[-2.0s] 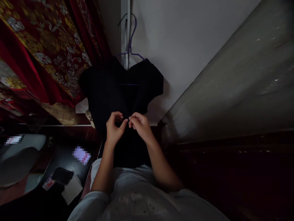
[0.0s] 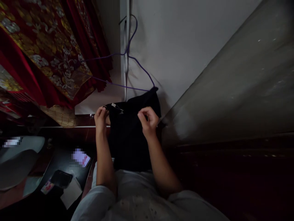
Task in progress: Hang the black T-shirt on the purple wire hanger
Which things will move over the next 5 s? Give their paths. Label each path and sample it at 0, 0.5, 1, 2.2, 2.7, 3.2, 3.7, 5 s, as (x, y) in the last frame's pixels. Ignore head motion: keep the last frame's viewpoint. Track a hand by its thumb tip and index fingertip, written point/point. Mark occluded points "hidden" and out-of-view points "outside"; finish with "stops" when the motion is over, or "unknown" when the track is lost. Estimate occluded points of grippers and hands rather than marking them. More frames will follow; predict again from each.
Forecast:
black T-shirt: (130, 129) (131, 134) (122, 119) (125, 114) (141, 96) (144, 99) (149, 83) (129, 92)
purple wire hanger: (125, 65) (125, 65) (125, 65) (142, 58) (130, 46) (132, 51) (152, 13) hidden
left hand: (105, 107)/(106, 110) (126, 114)/(129, 120) (98, 112)/(96, 111) (108, 74)/(114, 68) (100, 55)/(97, 64) (98, 80)/(95, 87) (109, 44)/(109, 46) (105, 90)/(100, 86)
right hand: (138, 113)/(139, 115) (131, 111)/(133, 114) (133, 86)/(133, 88) (150, 88)/(147, 84) unknown

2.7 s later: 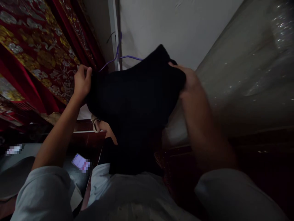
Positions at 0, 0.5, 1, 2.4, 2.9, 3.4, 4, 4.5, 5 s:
black T-shirt: (136, 101) (138, 104) (139, 90) (123, 99) (120, 97) (124, 102) (115, 103) (121, 105) (120, 103)
purple wire hanger: (120, 60) (122, 63) (131, 39) hidden (108, 54) (108, 59) (110, 68) stops
left hand: (96, 67)/(93, 75) (95, 88)/(93, 94) (102, 60)/(102, 61) (101, 97)/(97, 94) (101, 94)/(102, 100) (110, 105)/(115, 103) (124, 124)/(115, 114) (123, 130)/(122, 125) (121, 125)/(123, 124)

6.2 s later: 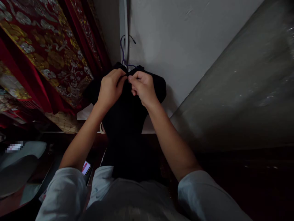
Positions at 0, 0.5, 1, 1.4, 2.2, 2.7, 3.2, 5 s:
black T-shirt: (125, 110) (124, 110) (132, 117) (132, 119) (124, 136) (131, 138) (124, 119) (142, 105)
right hand: (125, 74)/(130, 81) (127, 105)/(131, 110) (155, 115)/(154, 123) (138, 107)/(138, 103) (124, 95)/(118, 111) (139, 132)/(136, 128) (133, 79)/(132, 83) unknown

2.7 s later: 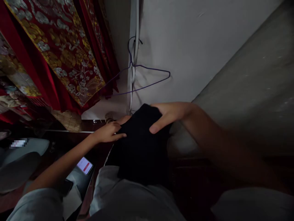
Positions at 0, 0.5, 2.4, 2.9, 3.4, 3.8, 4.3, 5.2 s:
black T-shirt: (140, 140) (131, 120) (150, 107) (154, 90) (121, 144) (121, 124) (136, 101) (138, 112)
purple wire hanger: (133, 74) (133, 74) (135, 64) (118, 52) (109, 86) (122, 85) (139, 57) (140, 72)
left hand: (126, 132)/(120, 135) (107, 109)/(109, 110) (117, 71)/(118, 70) (114, 66)/(112, 63) (128, 80)/(134, 72) (100, 63)/(106, 59) (128, 102)/(132, 87) (123, 132)/(118, 136)
right hand: (152, 133)/(147, 130) (141, 80)/(139, 85) unknown

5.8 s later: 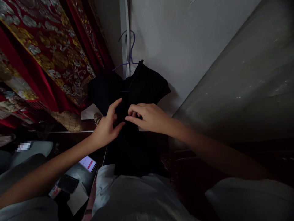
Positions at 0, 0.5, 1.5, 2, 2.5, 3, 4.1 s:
black T-shirt: (129, 104) (132, 103) (125, 108) (123, 107) (135, 129) (137, 134) (137, 116)
purple wire hanger: (129, 69) (129, 69) (129, 69) (129, 69) (129, 69) (129, 69) (145, 65)
left hand: (122, 123)/(121, 98) (124, 125)/(126, 103) (136, 67)/(134, 72) (79, 65)/(89, 72) (115, 116)/(114, 120) (129, 114)/(133, 123) (110, 99)/(108, 104)
right hand: (126, 119)/(130, 118) (130, 113)/(131, 114) (135, 71)/(140, 75) (133, 98)/(137, 101) (128, 125)/(129, 124) (133, 123)/(131, 118) unknown

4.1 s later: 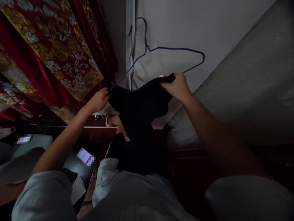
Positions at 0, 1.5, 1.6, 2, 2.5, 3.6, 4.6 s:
black T-shirt: (138, 114) (157, 95) (157, 95) (153, 97) (122, 120) (131, 101) (130, 103)
purple wire hanger: (149, 60) (138, 53) (139, 53) (138, 50) (112, 60) (108, 52) (130, 63)
left hand: (111, 95)/(108, 100) (115, 68)/(116, 66) (113, 70)/(113, 70) (120, 49)/(116, 62) (117, 80)/(121, 65) (94, 71)/(95, 58) (130, 120)/(118, 109)

